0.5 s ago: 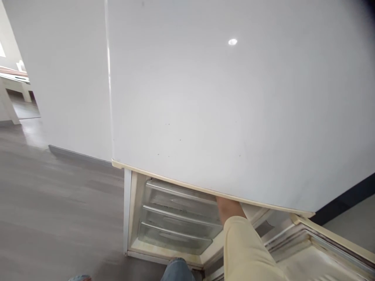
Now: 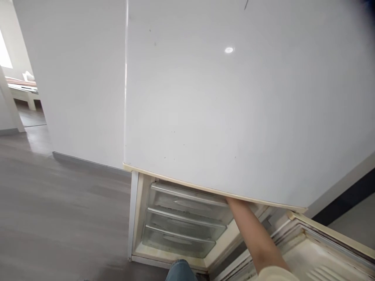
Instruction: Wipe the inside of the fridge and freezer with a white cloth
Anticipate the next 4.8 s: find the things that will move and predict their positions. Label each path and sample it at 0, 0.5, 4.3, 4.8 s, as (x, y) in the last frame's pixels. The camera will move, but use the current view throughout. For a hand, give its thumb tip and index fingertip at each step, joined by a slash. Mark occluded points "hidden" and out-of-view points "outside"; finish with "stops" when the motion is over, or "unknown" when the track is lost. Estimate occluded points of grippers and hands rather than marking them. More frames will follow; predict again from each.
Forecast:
clear plastic freezer drawer: (190, 201) (190, 201) (187, 226) (196, 229)

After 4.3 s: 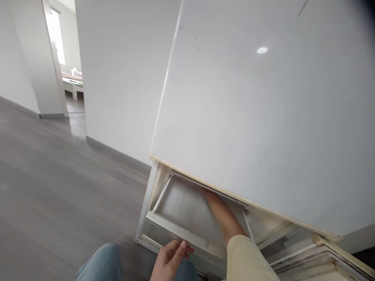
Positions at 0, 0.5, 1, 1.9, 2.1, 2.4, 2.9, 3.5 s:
white cloth: hidden hidden (231, 215) (184, 186) (176, 182) (183, 190) (208, 204) (174, 206)
clear plastic freezer drawer: (196, 222) (205, 228) (202, 230) (198, 225) (196, 225) (199, 226) (202, 229) (204, 232)

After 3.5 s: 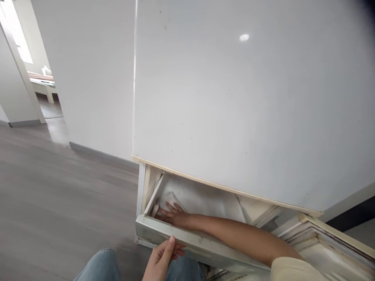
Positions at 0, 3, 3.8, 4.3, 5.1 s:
white cloth: (168, 204) (179, 224) (150, 214) (219, 233) (252, 240)
clear plastic freezer drawer: (197, 226) (195, 223) (195, 223) (195, 223) (202, 210)
left hand: (174, 236)/(185, 247) (128, 250)/(127, 232) (135, 245)/(134, 228) (134, 233)/(130, 228) (151, 208)/(147, 210)
right hand: (162, 226)/(156, 214) (174, 218)/(170, 220) (159, 234)/(154, 215) (228, 261)/(219, 245) (236, 242)/(246, 238)

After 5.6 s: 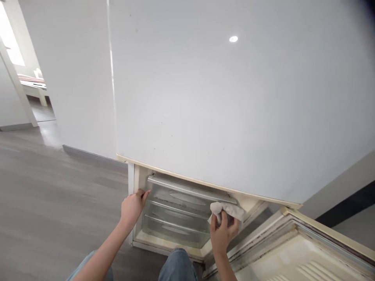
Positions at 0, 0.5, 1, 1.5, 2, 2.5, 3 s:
white cloth: (227, 212) (222, 205) (153, 187) (200, 205) (172, 199) (195, 212) (216, 222)
left hand: (149, 192)/(145, 201) (137, 219)/(137, 213) (138, 251)/(142, 248) (130, 249)/(134, 248) (128, 256)/(132, 255) (131, 257)/(135, 257) (155, 238)/(155, 237)
right hand: (214, 214)/(221, 211) (208, 208)/(219, 199) (148, 196)/(143, 185) (190, 211)/(195, 199) (159, 209)/(161, 195) (189, 219)/(186, 212) (207, 222)/(218, 217)

